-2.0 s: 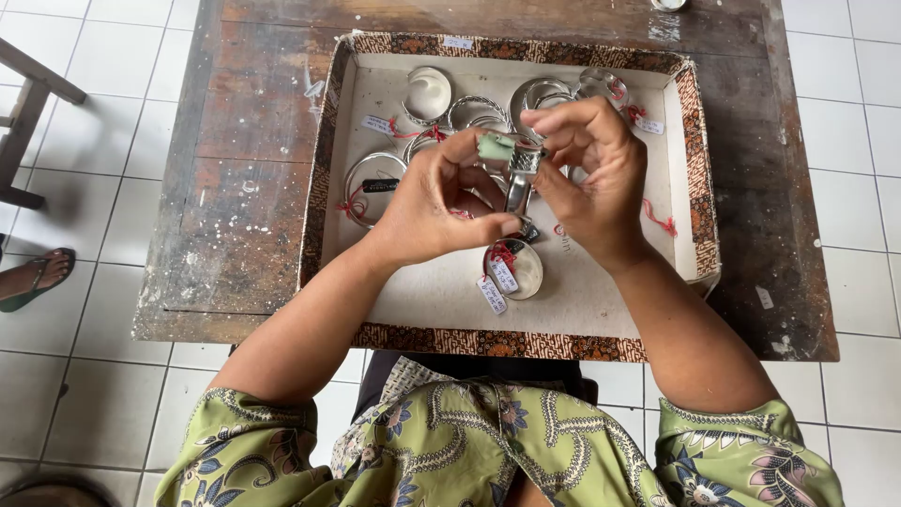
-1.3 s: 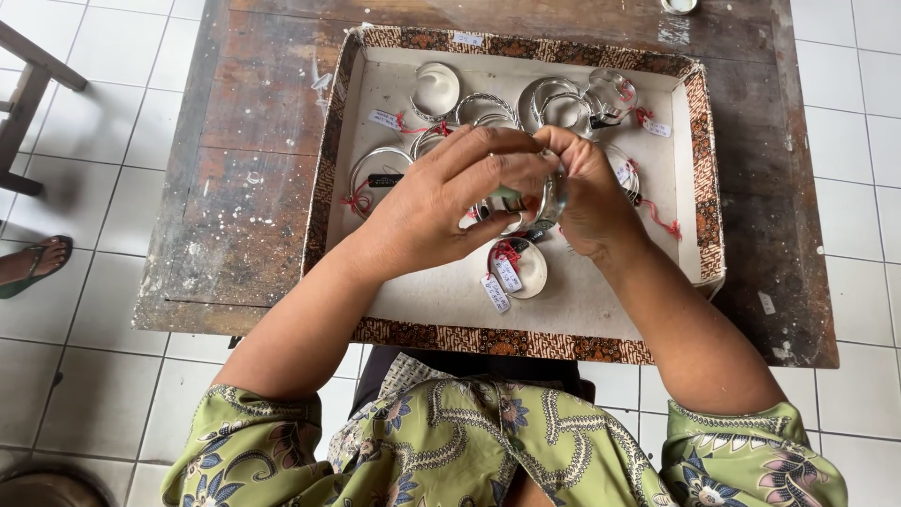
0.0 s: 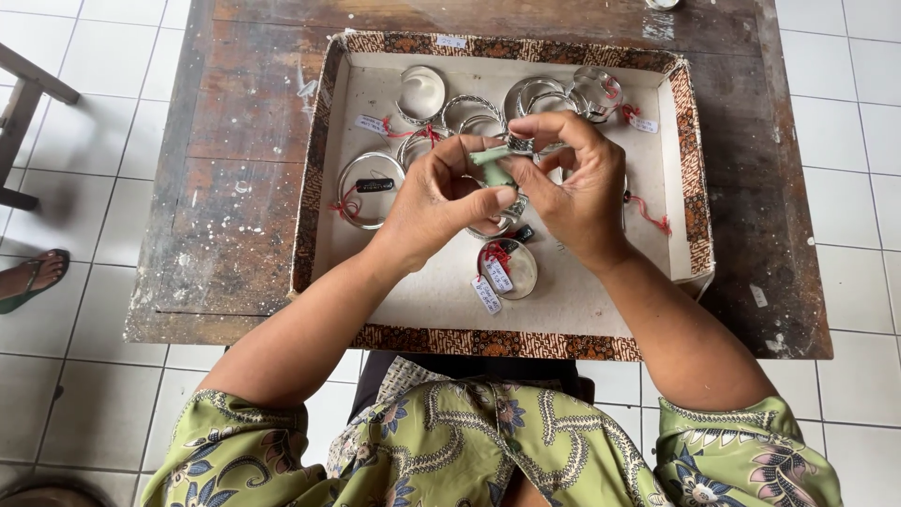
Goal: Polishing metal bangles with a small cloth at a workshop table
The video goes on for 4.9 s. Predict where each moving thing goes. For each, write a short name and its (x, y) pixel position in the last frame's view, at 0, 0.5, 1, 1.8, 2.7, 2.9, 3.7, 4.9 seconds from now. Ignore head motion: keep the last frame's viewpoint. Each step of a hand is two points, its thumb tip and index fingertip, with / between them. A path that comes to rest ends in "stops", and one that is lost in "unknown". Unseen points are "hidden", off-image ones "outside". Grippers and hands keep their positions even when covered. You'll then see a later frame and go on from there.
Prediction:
small green polishing cloth: (491, 166) (506, 151) (501, 150) (481, 172) (495, 161) (531, 115) (551, 153) (496, 175)
wide silver cuff bangle: (515, 166) (499, 191) (498, 190) (531, 179) (535, 156) (565, 124) (527, 178) hidden
triple-band silver bangle: (372, 190) (372, 190) (372, 190) (372, 190) (372, 190) hidden hidden (485, 125)
left hand: (515, 196)/(506, 146) (495, 163)/(506, 175) (494, 173)/(514, 176) (517, 222)/(512, 133) (521, 208)/(489, 96) (461, 136)/(422, 52) (411, 183)/(416, 163) (486, 143)/(484, 126)
right hand: (498, 154)/(516, 127) (511, 149)/(509, 131) (515, 144)/(511, 131) (473, 171)/(496, 153) (497, 158)/(522, 135) (540, 115)/(548, 124) (551, 153)/(538, 148) (496, 178)/(495, 158)

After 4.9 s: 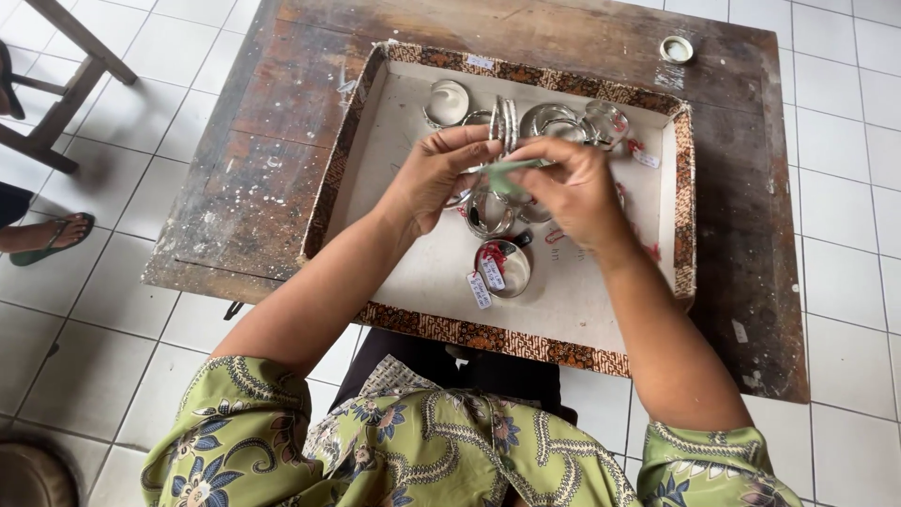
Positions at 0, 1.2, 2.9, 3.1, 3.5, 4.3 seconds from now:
small green polishing cloth: (507, 175) (543, 159) (477, 88) (498, 111) (530, 117) (579, 104)
triple-band silver bangle: (503, 130) (575, 93) (452, 45) (480, 70) (502, 82) (552, 73)
left hand: (502, 147)/(502, 134) (550, 110)/(563, 101) (466, 72)/(469, 87) (493, 99)/(486, 116) (512, 130)/(521, 126) (524, 140)/(529, 118)
right hand: (507, 177)/(508, 159) (560, 149)/(549, 147) (604, 257)/(690, 367) (500, 133)/(512, 84) (525, 133)/(528, 103) (571, 114)/(561, 115)

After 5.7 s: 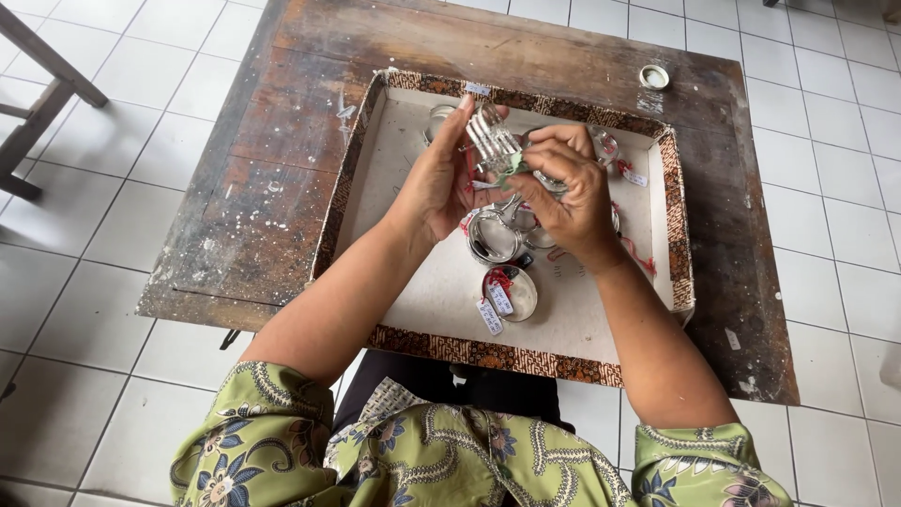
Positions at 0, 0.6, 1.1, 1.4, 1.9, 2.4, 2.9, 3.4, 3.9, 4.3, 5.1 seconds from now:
small green polishing cloth: (508, 166) (523, 161) (548, 153) (544, 153) (517, 169) (529, 184) (566, 156) (557, 148) (526, 154) (530, 159) (511, 179)
triple-band silver bangle: (491, 138) (510, 132) (529, 140) (529, 132) (510, 127) (524, 141) (550, 154) (538, 134) (509, 140) (512, 140) (493, 147)
left hand: (465, 101)/(501, 108) (514, 140)/(515, 95) (538, 168)/(550, 119) (522, 153)/(514, 90) (520, 145)/(521, 87) (514, 152)/(520, 95) (560, 189)/(554, 124) (550, 174)/(528, 91) (490, 113)/(514, 103) (520, 147)/(515, 113) (473, 111)/(517, 133)
right hand: (507, 174)/(514, 173) (525, 159)/(512, 152) (551, 146)/(534, 149) (545, 153)/(533, 157) (523, 171)/(515, 172) (537, 174)/(518, 163) (571, 151)/(547, 158) (561, 145)/(538, 156) (525, 167)/(509, 165) (530, 160)/(512, 165) (507, 181)/(509, 189)

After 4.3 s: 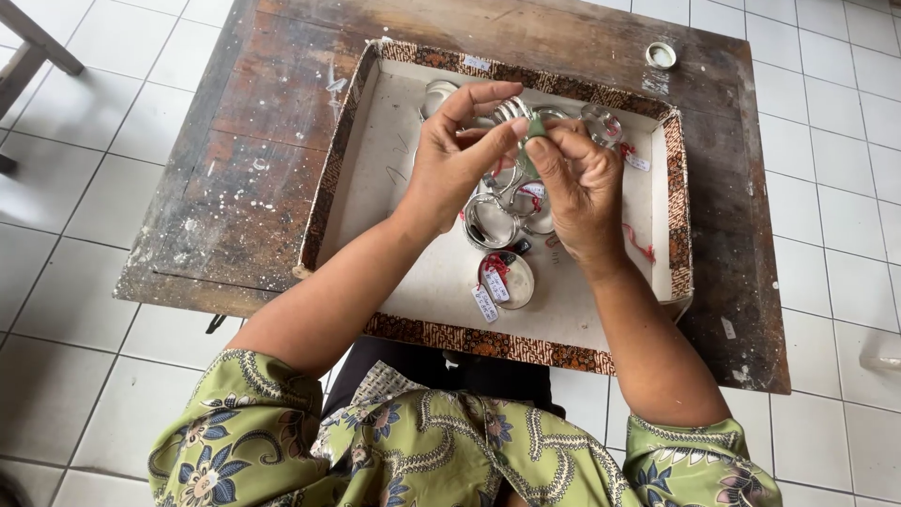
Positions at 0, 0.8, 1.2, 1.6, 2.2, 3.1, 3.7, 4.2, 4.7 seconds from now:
small green polishing cloth: (532, 141) (511, 162) (524, 164) (545, 146) (538, 142) (561, 174) (562, 191) (543, 188) (565, 188)
triple-band silver bangle: (514, 120) (493, 126) (514, 124) (527, 111) (527, 105) (547, 153) (555, 153) (533, 144) (557, 148)
left hand: (522, 127)/(517, 89) (473, 86)/(518, 111) (494, 88)/(526, 103) (534, 127)/(527, 67) (528, 122)/(523, 57) (547, 185)/(550, 111) (562, 182)/(555, 107) (513, 138)/(527, 114) (557, 174)/(549, 102)
right hand: (533, 141)/(513, 146) (508, 164)/(508, 172) (517, 163)/(518, 174) (548, 141)/(527, 154) (540, 139)/(520, 129) (560, 172)/(539, 173) (564, 193)/(549, 201) (541, 188)/(537, 194) (571, 177)/(550, 196)

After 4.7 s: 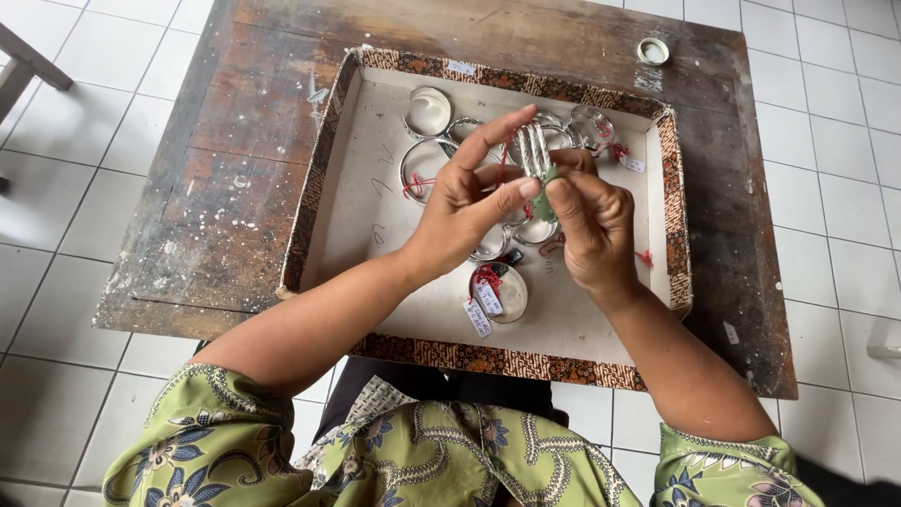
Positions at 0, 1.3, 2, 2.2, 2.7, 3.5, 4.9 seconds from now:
small green polishing cloth: (545, 196) (562, 142) (537, 176) (546, 177) (565, 164) (577, 139) (524, 165)
triple-band silver bangle: (534, 154) (520, 153) (513, 159) (513, 174) (515, 143) (541, 192) (528, 140)
left hand: (535, 182)/(523, 105) (540, 183)/(523, 101) (541, 195)/(533, 123) (549, 214)/(549, 141) (534, 175)/(514, 90) (548, 235)/(563, 132) (541, 199)/(527, 98)
right hand: (549, 184)/(530, 204) (575, 162)/(555, 159) (544, 186)/(552, 151) (548, 178)/(550, 159) (575, 153)/(564, 144) (587, 149)/(591, 133) (543, 187)/(545, 163)

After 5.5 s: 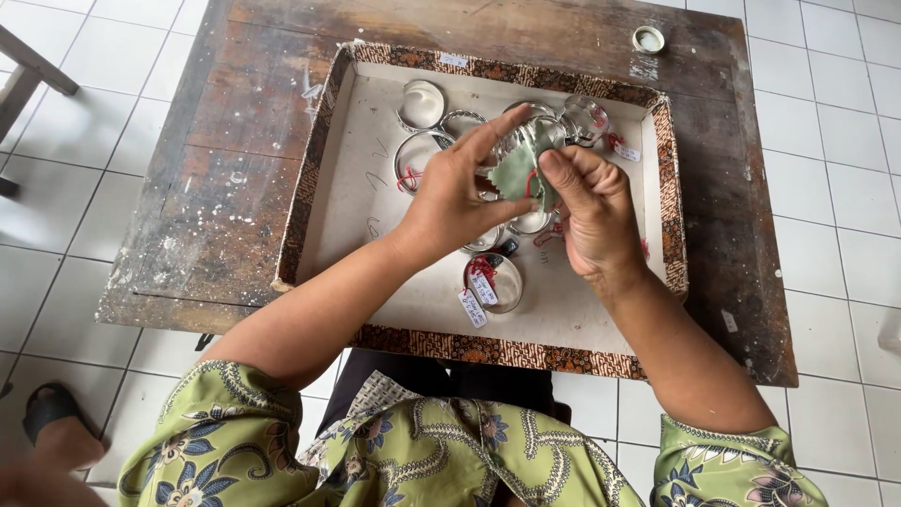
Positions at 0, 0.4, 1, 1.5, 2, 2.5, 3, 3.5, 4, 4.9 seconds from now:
small green polishing cloth: (520, 173) (511, 167) (496, 184) (516, 201) (496, 192) (495, 183) (514, 185) (508, 181) (517, 187) (547, 140)
triple-band silver bangle: (527, 142) (522, 135) (503, 144) (510, 154) (494, 150) (496, 146) (506, 152) (511, 153) (509, 146) (559, 166)
left hand: (535, 206)/(522, 104) (539, 200)/(519, 101) (493, 136)/(511, 92) (516, 151)/(516, 108) (476, 110)/(519, 115) (487, 122)/(508, 122) (496, 135)/(513, 126) (506, 143)/(509, 102) (512, 153)/(509, 104) (534, 190)/(539, 182)
right hand: (545, 153)/(536, 169) (534, 164)/(526, 168) (512, 190)/(501, 172) (525, 178)/(527, 203) (506, 199)/(503, 204) (514, 192)/(499, 189) (515, 187)/(518, 191) (530, 165)/(512, 181) (533, 174)/(524, 180) (579, 141)/(570, 122)

